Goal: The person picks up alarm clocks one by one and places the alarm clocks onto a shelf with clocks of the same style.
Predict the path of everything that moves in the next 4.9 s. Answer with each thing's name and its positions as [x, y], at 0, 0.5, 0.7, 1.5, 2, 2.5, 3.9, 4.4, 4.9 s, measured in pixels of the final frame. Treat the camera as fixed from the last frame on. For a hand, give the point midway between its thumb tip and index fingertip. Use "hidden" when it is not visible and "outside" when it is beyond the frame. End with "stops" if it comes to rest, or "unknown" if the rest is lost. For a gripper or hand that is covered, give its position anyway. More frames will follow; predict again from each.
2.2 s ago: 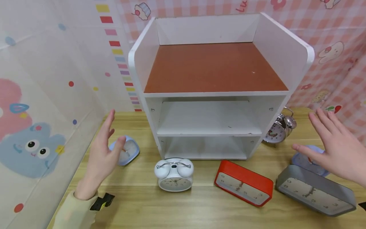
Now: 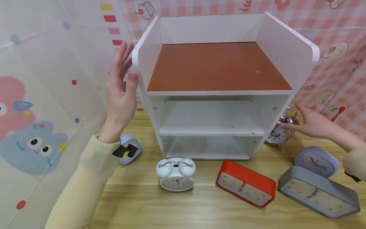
silver twin-bell alarm clock: [281, 128] [281, 128] [281, 129] [280, 131] [280, 130] [284, 126] hidden hidden [298, 149]
left hand: [133, 60] [141, 51] [141, 53] stops
right hand: [283, 112] [275, 114] [273, 117] [273, 121] [273, 121] [276, 116] unknown

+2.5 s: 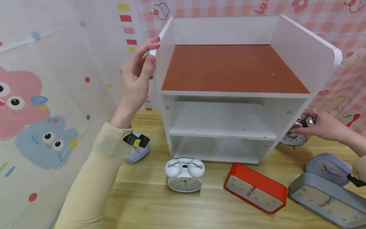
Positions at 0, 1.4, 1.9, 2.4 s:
silver twin-bell alarm clock: [297, 131] hidden hidden [316, 154]

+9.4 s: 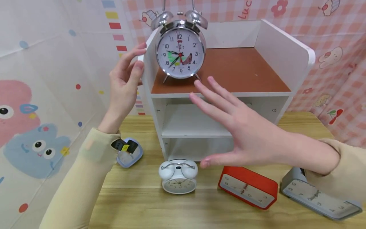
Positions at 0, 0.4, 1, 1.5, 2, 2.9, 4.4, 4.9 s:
white twin-bell alarm clock: [179, 178] [179, 178] [179, 178] [179, 178] [179, 178] [178, 178] [183, 177] [191, 170]
right hand: [193, 129] [189, 153] [183, 169] [177, 169] [172, 165] [177, 170] [183, 168] [191, 162]

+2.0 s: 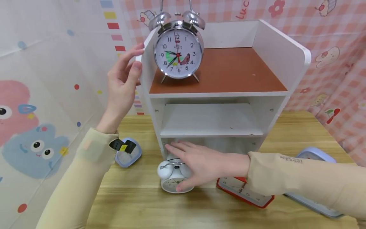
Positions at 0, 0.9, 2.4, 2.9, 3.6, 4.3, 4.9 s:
white twin-bell alarm clock: [177, 177] [177, 177] [182, 176] [189, 170] [202, 155] [223, 132] [244, 99]
right hand: [171, 164] [175, 169] [181, 168] [189, 162] [203, 148] [228, 125] [257, 92]

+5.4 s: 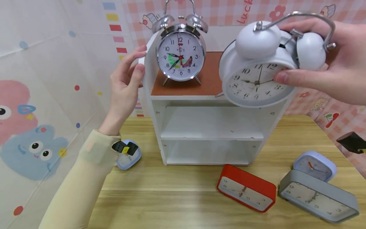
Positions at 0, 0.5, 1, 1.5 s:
white twin-bell alarm clock: [254, 76] [261, 55] [259, 51] hidden

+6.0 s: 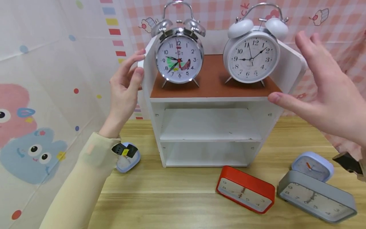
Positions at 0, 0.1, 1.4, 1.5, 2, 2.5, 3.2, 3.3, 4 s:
right hand: [281, 72] [281, 80] [255, 158] [253, 161] [245, 174] [243, 177] [241, 181] stops

